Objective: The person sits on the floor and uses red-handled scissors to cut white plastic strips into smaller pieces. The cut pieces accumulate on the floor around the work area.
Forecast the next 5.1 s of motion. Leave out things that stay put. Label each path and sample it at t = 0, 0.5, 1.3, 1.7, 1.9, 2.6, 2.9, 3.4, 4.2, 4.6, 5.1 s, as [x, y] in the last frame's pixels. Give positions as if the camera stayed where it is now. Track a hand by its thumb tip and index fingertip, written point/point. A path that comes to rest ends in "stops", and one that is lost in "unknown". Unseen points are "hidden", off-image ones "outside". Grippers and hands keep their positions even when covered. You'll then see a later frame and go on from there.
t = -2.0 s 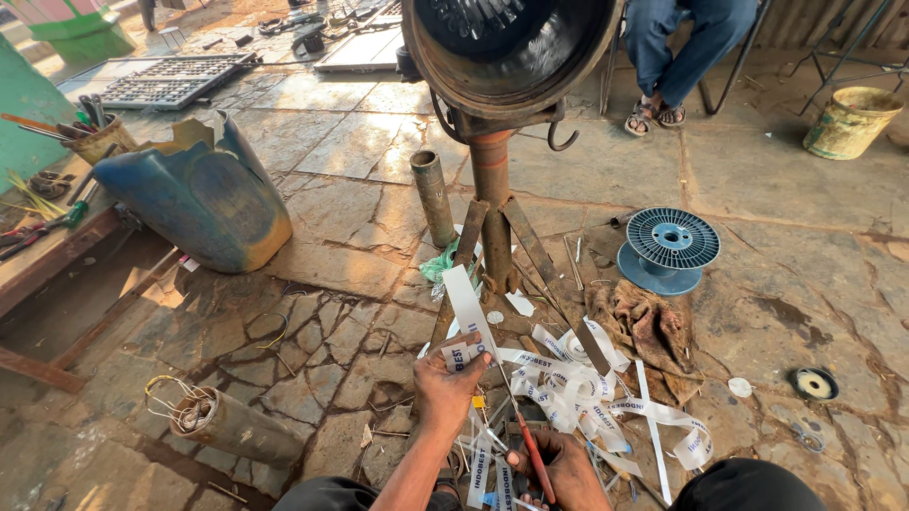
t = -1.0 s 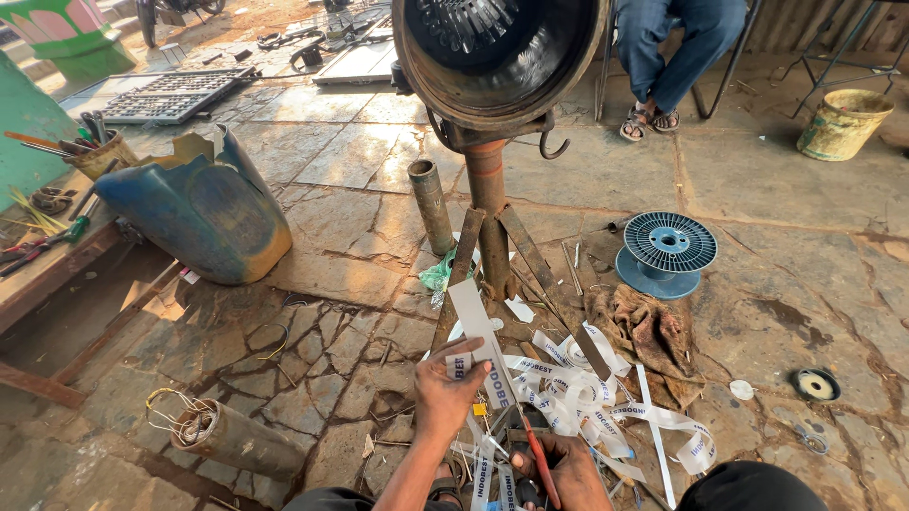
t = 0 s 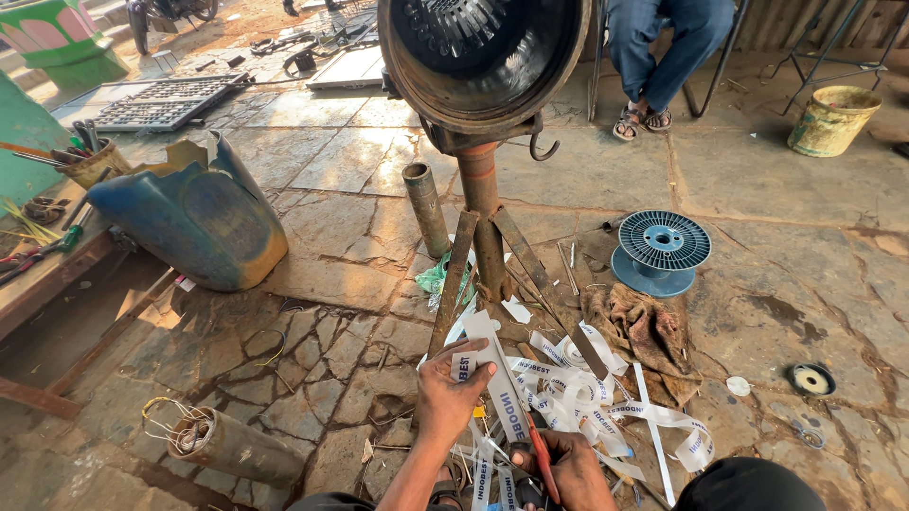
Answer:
red-handled scissors: [534, 436] [532, 440] [537, 429] [559, 427] [559, 434] [565, 417] [555, 411] [555, 416] [572, 411] [544, 440] [520, 463]
bunch of short white printed plastic strips: [491, 373] [489, 379] [504, 392] [482, 384] [446, 368] [488, 465] outside [502, 498] [466, 418] [443, 401] [435, 370]
left hand: [493, 370]/[486, 347] [489, 366]/[480, 342] [510, 386]/[503, 362] [493, 381]/[478, 352] [440, 351]/[436, 343] [486, 442]/[478, 449] [495, 493]/outside [482, 471]/[491, 479] [482, 400]/[455, 396] [472, 390]/[461, 381] [461, 385]/[453, 365]
right hand: [514, 455]/[518, 454] [512, 457]/[519, 457] [517, 447]/[533, 462] [538, 434]/[546, 446] [542, 453]/[572, 474] [547, 433]/[565, 450] [538, 422]/[544, 429] [536, 425]/[543, 430] [555, 424]/[553, 437] [528, 456]/[531, 456] [508, 492]/[513, 489]

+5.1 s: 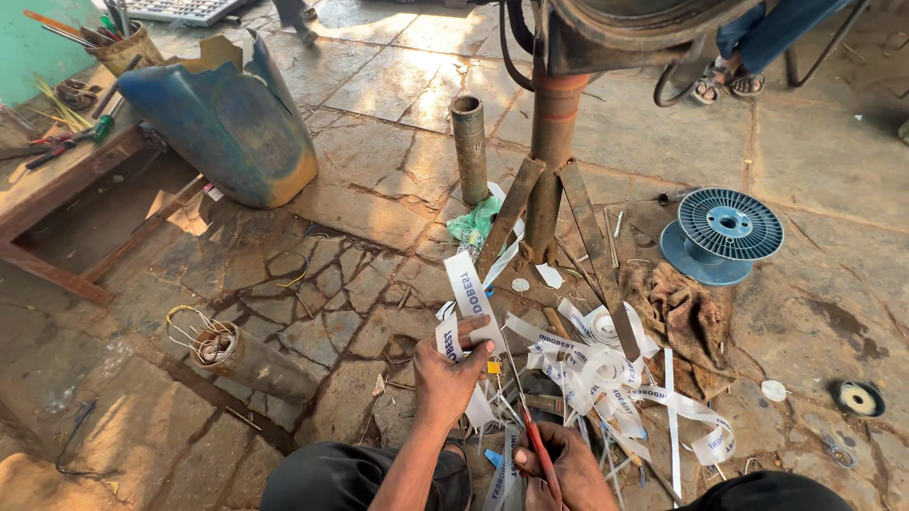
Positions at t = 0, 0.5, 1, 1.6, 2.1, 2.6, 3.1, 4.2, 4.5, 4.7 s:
red-handled scissors: [533, 430] [534, 431] [534, 432] [544, 426] [544, 422] [543, 428] [548, 425] [553, 417] [614, 406] [630, 407]
bunch of short white printed plastic strips: [466, 324] [465, 327] [467, 325] [493, 334] [498, 340] [501, 349] [506, 362] [514, 371] [487, 385] [496, 427]
left hand: [492, 344]/[486, 321] [494, 351]/[488, 326] [496, 353]/[491, 327] [521, 373]/[510, 336] [513, 359]/[504, 327] [512, 353]/[502, 322] [521, 358]/[510, 329] [532, 367]/[522, 338] [491, 373]/[487, 368] [492, 395]/[494, 397]
right hand: [516, 455]/[521, 452] [515, 458]/[527, 458] [514, 457]/[528, 461] [523, 449]/[531, 452] [521, 444]/[531, 449] [519, 446]/[530, 451] [524, 441]/[534, 447] [531, 432]/[546, 445] [597, 416]/[596, 429] [612, 413]/[609, 418]

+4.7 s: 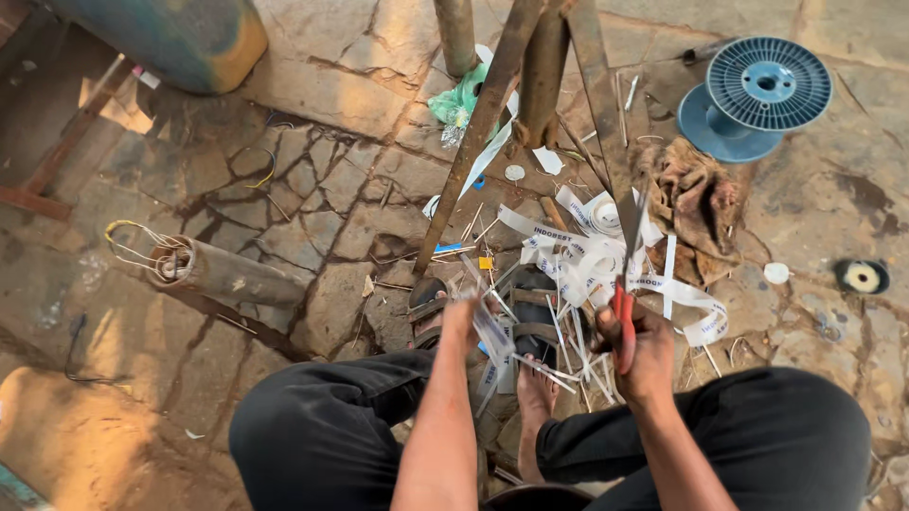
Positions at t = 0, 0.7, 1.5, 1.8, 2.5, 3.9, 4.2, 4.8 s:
red-handled scissors: [623, 302] [608, 287] [595, 334] [552, 343] [530, 353] [537, 347] stops
bunch of short white printed plastic strips: [484, 319] [486, 293] [428, 202] [433, 245] [462, 257] [476, 265] [489, 271] [493, 280]
left hand: [480, 290]/[481, 291] [502, 312]/[489, 308] [479, 221]/[459, 228] [452, 279]/[440, 269] [486, 278]/[474, 251] [495, 283]/[486, 254] [507, 293]/[499, 265] [502, 284]/[495, 258]
right hand: [603, 311]/[600, 313] [593, 302]/[592, 303] [584, 332]/[582, 342] [550, 343]/[548, 350] [509, 379]/[530, 379] [515, 371]/[526, 372] [514, 365]/[531, 369] [515, 363]/[535, 366]

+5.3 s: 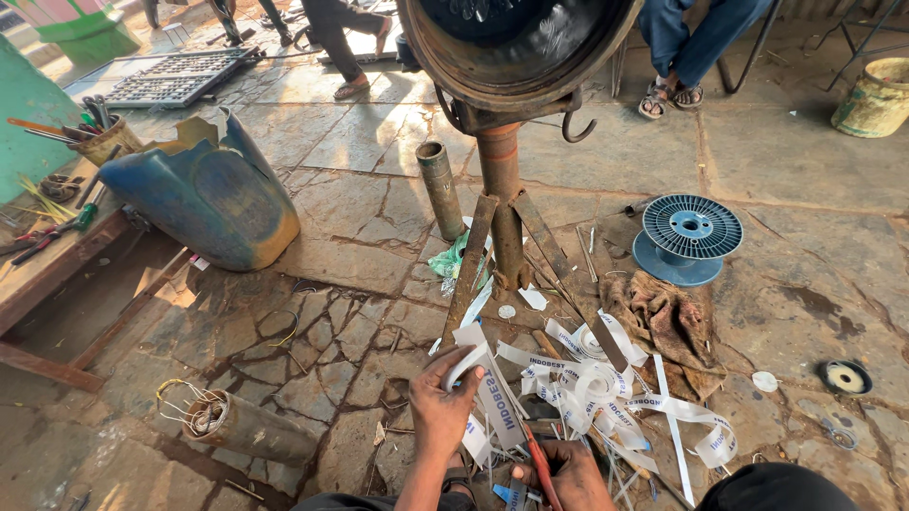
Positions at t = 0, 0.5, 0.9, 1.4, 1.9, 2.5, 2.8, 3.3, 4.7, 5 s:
red-handled scissors: [534, 447] [536, 442] [543, 443] [556, 440] [593, 435] [591, 412] [612, 410] [561, 469] [537, 477] [540, 473]
bunch of short white printed plastic strips: [481, 383] [493, 394] [504, 399] [497, 401] [488, 478] [499, 483] [484, 418] [461, 389] [448, 383] [461, 385]
left hand: [481, 372]/[473, 354] [500, 385]/[488, 362] [513, 395]/[497, 366] [501, 394]/[479, 364] [501, 484]/[491, 503] [509, 493]/[495, 496] [499, 421]/[474, 426] [496, 403]/[481, 377] [479, 411]/[464, 382] [494, 421]/[475, 387]
right hand: [515, 471]/[532, 474] [517, 463]/[530, 467] [522, 460]/[535, 466] [532, 447]/[546, 461] [579, 447]/[585, 450] [580, 423]/[581, 427] [598, 420]/[599, 432] [545, 481]/[551, 487] [519, 504]/[540, 508] [522, 501]/[535, 502]

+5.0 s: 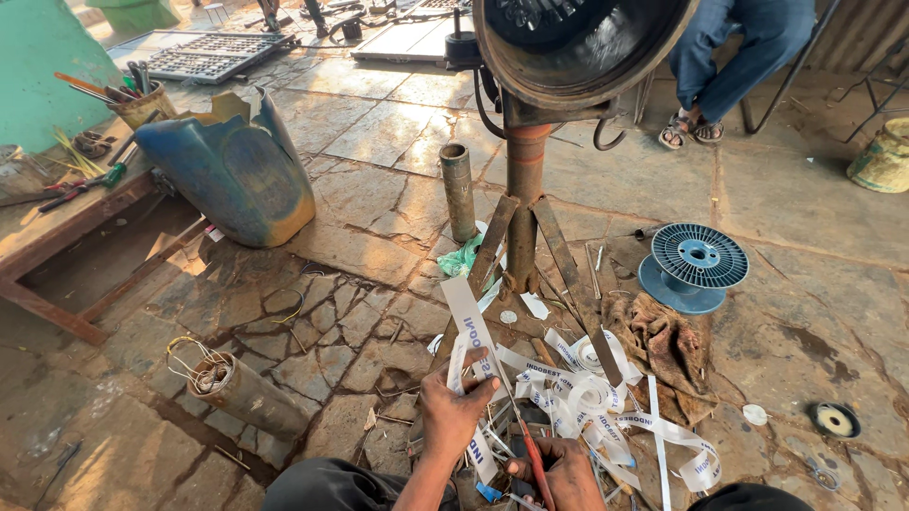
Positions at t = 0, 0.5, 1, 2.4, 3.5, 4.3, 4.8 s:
red-handled scissors: [528, 443] [530, 442] [536, 438] [545, 435] hidden [676, 506] [676, 506]
bunch of short white printed plastic strips: [467, 349] [474, 354] [491, 371] [509, 390] [495, 400] [540, 436] [555, 451]
left hand: [494, 384]/[480, 352] [489, 364]/[481, 340] [505, 379]/[497, 351] [523, 398]/[518, 370] [505, 388]/[498, 386] [547, 428]/[530, 434] [564, 436]/[559, 422]
right hand: [508, 465]/[520, 469] [510, 464]/[521, 466] [514, 457]/[522, 458] [519, 449]/[527, 455] [625, 468]/[642, 474] [576, 434]/[580, 426] [572, 444]/[573, 426]

